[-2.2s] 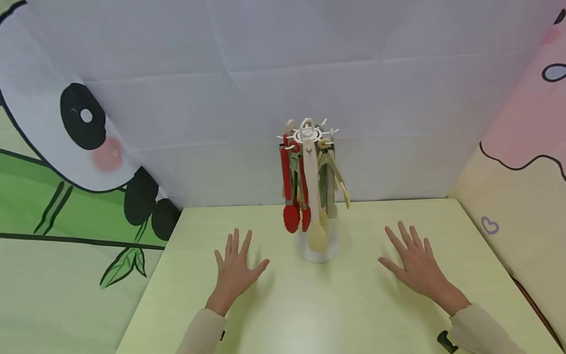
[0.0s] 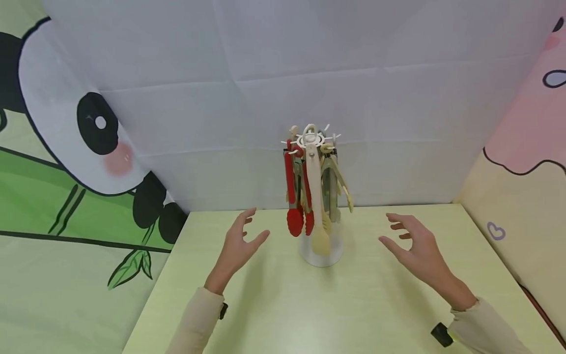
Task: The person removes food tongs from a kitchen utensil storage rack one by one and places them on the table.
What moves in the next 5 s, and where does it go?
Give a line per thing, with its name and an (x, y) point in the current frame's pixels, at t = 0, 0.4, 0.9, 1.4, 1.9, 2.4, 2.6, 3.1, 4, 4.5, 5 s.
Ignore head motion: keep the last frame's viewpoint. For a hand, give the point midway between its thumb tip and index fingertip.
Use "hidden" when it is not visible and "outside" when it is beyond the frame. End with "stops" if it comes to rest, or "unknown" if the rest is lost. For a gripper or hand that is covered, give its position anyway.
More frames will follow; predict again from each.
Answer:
left hand: (255, 219) (254, 204) (250, 190) (251, 181) (259, 162) (266, 147) (269, 141) (284, 132) (306, 132) stops
right hand: (375, 227) (372, 224) (365, 221) (359, 221) (349, 215) (339, 211) (336, 208) (327, 205) (318, 202) (312, 204) (312, 199)

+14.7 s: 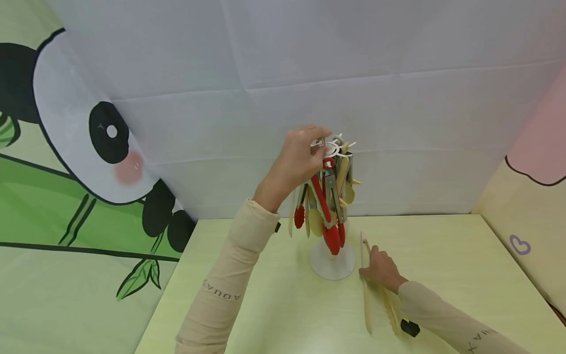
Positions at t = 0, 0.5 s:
right hand: (358, 265) (359, 249)

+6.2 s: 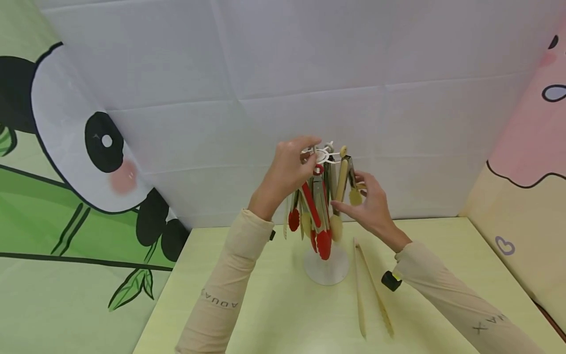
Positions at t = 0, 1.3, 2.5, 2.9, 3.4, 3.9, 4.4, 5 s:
yellow and steel tongs: (346, 190) (365, 195) (381, 210) (384, 216) (388, 226) (394, 234) (399, 243) (401, 256)
right hand: (334, 187) (353, 193) (369, 207) (373, 212) (376, 220) (382, 228) (386, 235) (388, 246)

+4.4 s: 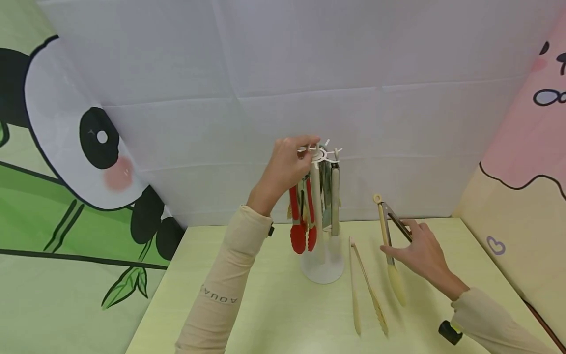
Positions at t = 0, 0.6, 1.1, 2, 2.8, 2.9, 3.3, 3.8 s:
yellow and steel tongs: (394, 242) (396, 255) (395, 266) (394, 278) (390, 283) stops
right hand: (382, 234) (384, 245) (382, 255) (382, 267) (378, 270) (378, 270) (381, 274) (381, 277)

